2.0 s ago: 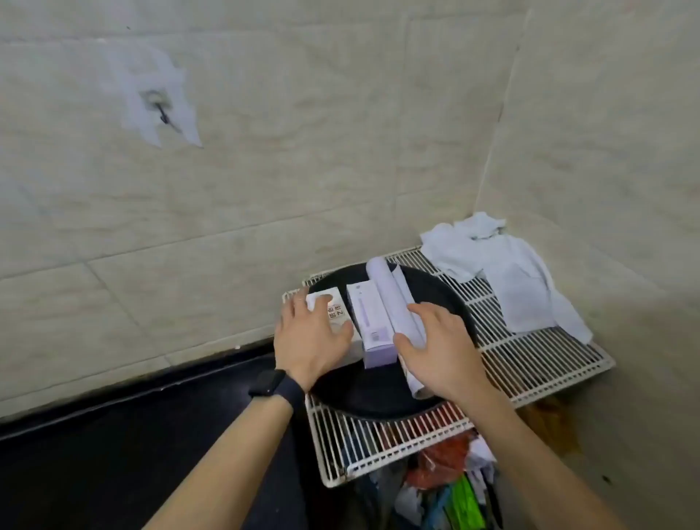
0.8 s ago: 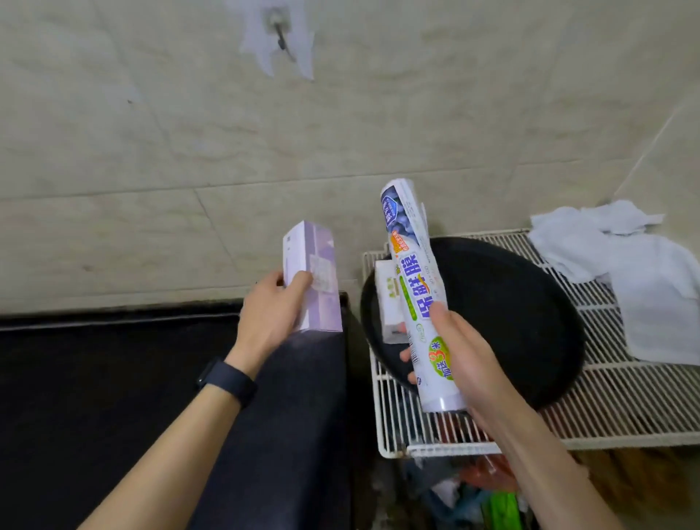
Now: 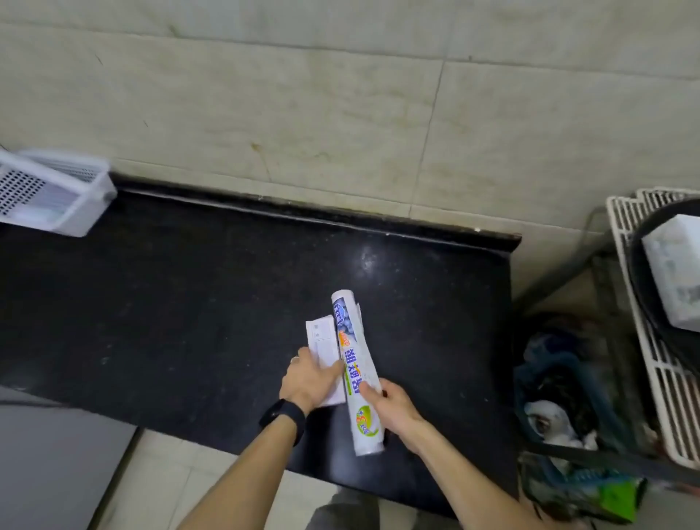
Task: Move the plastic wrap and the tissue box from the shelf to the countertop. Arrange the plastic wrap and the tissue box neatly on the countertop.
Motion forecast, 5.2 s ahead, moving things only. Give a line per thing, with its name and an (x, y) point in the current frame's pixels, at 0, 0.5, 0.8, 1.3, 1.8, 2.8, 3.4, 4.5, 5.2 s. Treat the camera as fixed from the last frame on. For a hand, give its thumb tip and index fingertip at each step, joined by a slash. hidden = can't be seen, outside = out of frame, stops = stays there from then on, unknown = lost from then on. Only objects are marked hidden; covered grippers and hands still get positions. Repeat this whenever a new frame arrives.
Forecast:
small purple and white carton: (325, 358) (330, 367) (334, 372) (341, 367) (341, 367) (341, 367) (332, 364) outside outside
printed plastic wrap packaging sleeve: (358, 372) (361, 365) (363, 364) (369, 367) (369, 367) (369, 367) (369, 367) (179, 374) outside
white rectangular tissue pack: (678, 270) (678, 270) (678, 270) (678, 270) outside (429, 362) stops
left hand: (342, 360)/(314, 359) (345, 375)/(316, 358) (353, 378)/(323, 361) (445, 308)/(423, 274) (675, 323)/(657, 273) (338, 379)/(316, 342) (358, 381)/(333, 340) (56, 453)/outside outside
right hand: (359, 386)/(358, 386) (365, 393)/(376, 380) (358, 409)/(377, 387) (507, 338)/(503, 312) (687, 321)/outside (413, 402)/(449, 357) (403, 400)/(444, 365) (180, 391)/(208, 370) outside

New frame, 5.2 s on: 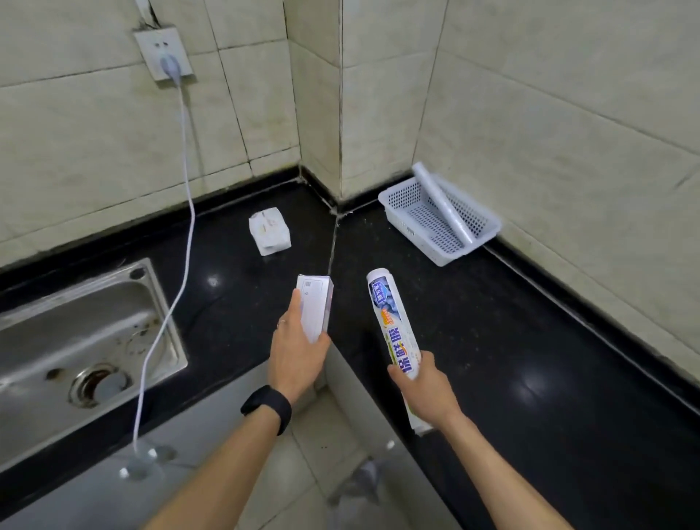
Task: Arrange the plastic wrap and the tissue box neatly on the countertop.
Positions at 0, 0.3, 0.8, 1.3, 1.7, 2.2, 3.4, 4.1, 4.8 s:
small purple and white carton: (314, 308) (308, 266) (321, 234) (329, 223) stops
printed plastic wrap packaging sleeve: (398, 344) (379, 292) (363, 255) (352, 241) (349, 237) (357, 241) stops
left hand: (324, 327)/(298, 285) (320, 276)/(297, 250) (329, 239)/(311, 218) (338, 227)/(323, 214) (337, 224)/(324, 211) (430, 293)/(435, 279) outside outside outside/(541, 520)
right hand: (391, 364)/(412, 361) (373, 306)/(391, 303) (357, 263)/(370, 267) (340, 252)/(360, 253) (337, 248)/(366, 246) (459, 330)/(474, 323) outside outside outside

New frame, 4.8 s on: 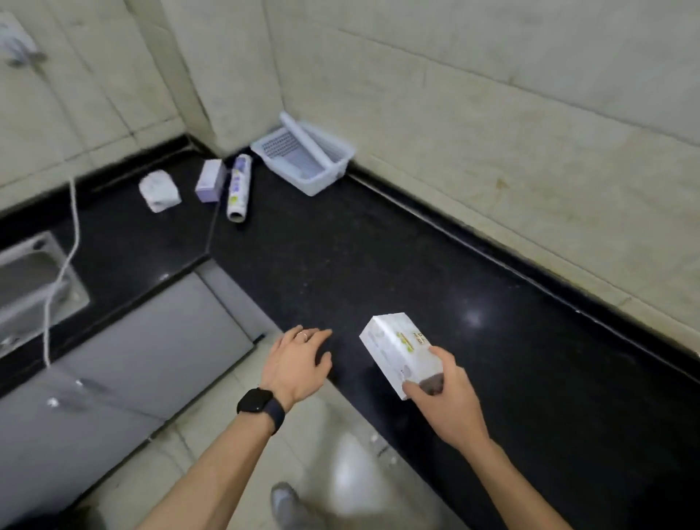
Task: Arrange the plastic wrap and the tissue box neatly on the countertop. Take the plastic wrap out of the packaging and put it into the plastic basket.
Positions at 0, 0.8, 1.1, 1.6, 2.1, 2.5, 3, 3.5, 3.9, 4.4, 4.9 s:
printed plastic wrap packaging sleeve: (238, 188) (238, 188) (238, 188) (238, 188) (238, 188) (238, 188) (239, 190) (238, 186) (250, 205) (256, 210) (272, 206)
thick white plastic wrap roll: hidden hidden hidden hidden hidden hidden hidden (223, 173) (240, 194) (242, 197) (253, 193)
white rectangular tissue pack: (401, 353) (202, 245) (195, 226) (173, 204) stops
left hand: (327, 352)/(329, 328) (138, 257)/(139, 246) (130, 223)/(130, 216) (141, 202)/(136, 188) (142, 206)/(150, 193) (140, 198)/(148, 180) (209, 188)/(212, 180) (230, 149)/(234, 161) (253, 171)/(254, 170) (247, 154)/(259, 171) (254, 146)/(261, 162)
right hand: (407, 386)/(428, 349) (199, 260)/(229, 233) (192, 234)/(218, 214) (168, 214)/(191, 194) (170, 220)/(183, 196) (173, 190)/(192, 189) (223, 207)/(243, 214) (219, 211)/(233, 204) (240, 212)/(259, 220) (245, 200)/(252, 202) (276, 210)/(282, 207)

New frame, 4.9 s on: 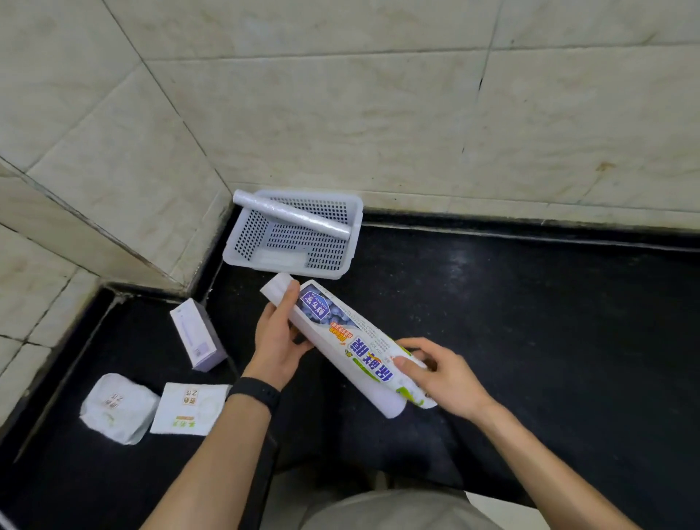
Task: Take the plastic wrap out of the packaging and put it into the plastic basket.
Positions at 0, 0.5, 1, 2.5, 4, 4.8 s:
printed plastic wrap packaging sleeve: (363, 346) (411, 338) (417, 346) (436, 356) stops
thick white plastic wrap roll: (334, 348) (313, 349) (325, 359) (283, 226) (291, 221) (290, 222)
left hand: (299, 285)/(303, 292) (274, 290)/(275, 297) (275, 300)/(276, 314) (227, 208)/(234, 214) (271, 217)/(257, 189) (218, 383)/(195, 369)
right hand: (397, 359)/(394, 347) (440, 359)/(443, 339) (426, 372)/(443, 341) (333, 263)/(359, 227) (334, 258)/(360, 227) (293, 374)/(297, 342)

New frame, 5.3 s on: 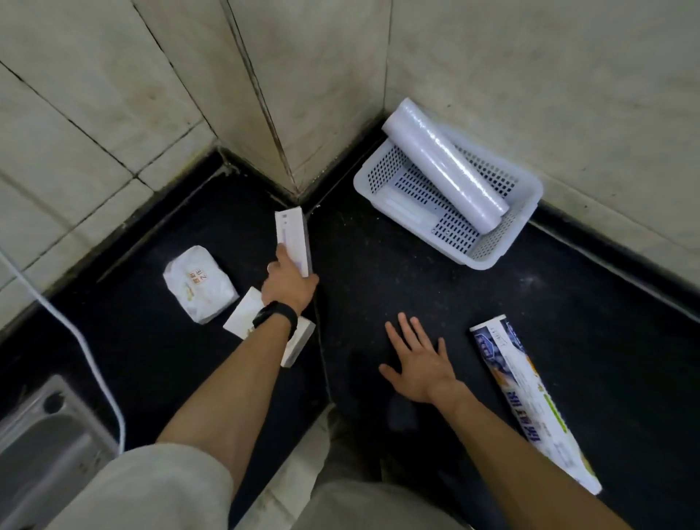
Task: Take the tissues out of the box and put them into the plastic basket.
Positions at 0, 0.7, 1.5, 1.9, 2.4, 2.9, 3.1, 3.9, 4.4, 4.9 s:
small purple and white carton: (293, 245) (525, 406) (627, 421) (649, 411) (611, 414) (546, 446) (565, 425) (546, 425) (554, 434) (528, 460)
left hand: (317, 274)/(280, 247) (494, 399)/(480, 341) (571, 407)/(579, 338) (570, 351)/(573, 324) (598, 365)/(587, 312) (554, 421)/(567, 359) (531, 428)/(536, 363) (508, 431)/(534, 398) (499, 420)/(538, 367) (546, 440)/(522, 358)
right hand: (381, 362)/(392, 321) (540, 389)/(515, 382) (619, 397)/(578, 378) (632, 401)/(599, 381) (563, 431)/(555, 405) (586, 416)/(591, 387) (567, 416)/(568, 395) (562, 415)/(593, 393) (536, 444)/(553, 403) (542, 437)/(546, 438)

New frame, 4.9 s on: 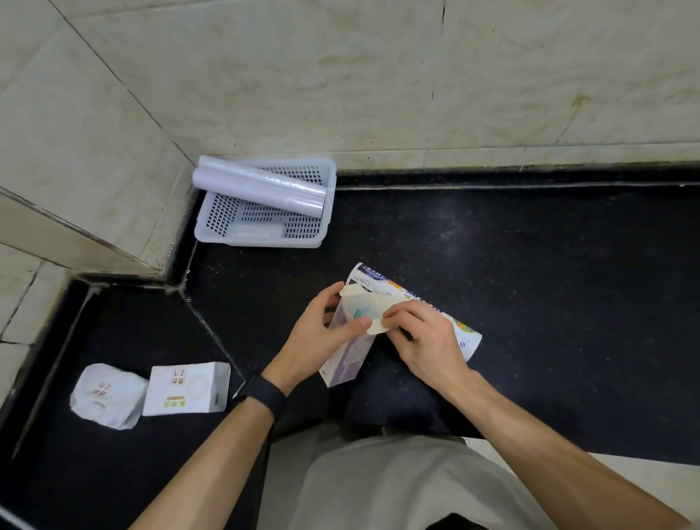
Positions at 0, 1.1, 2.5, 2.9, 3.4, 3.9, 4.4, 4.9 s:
small purple and white carton: (352, 341) (330, 322) (282, 326) (290, 332) (302, 329) (322, 336) (312, 333) (312, 333)
translucent bundle with blue stripe: (362, 313) hidden (359, 315) (361, 322) (435, 316) (443, 324) (396, 309) (315, 289)
left hand: (370, 322)/(346, 281) (362, 332)/(351, 279) (343, 334)/(333, 278) (341, 343)/(326, 287) (323, 345)/(321, 290) (357, 330)/(347, 308) (365, 297)/(368, 291) (289, 275)/(292, 268)
right hand: (393, 326)/(390, 324) (356, 317)/(359, 307) (363, 318)/(393, 295) (369, 320)/(371, 306) (446, 319)/(451, 311) (455, 328)/(461, 321) (408, 308)/(413, 298) (330, 295)/(322, 283)

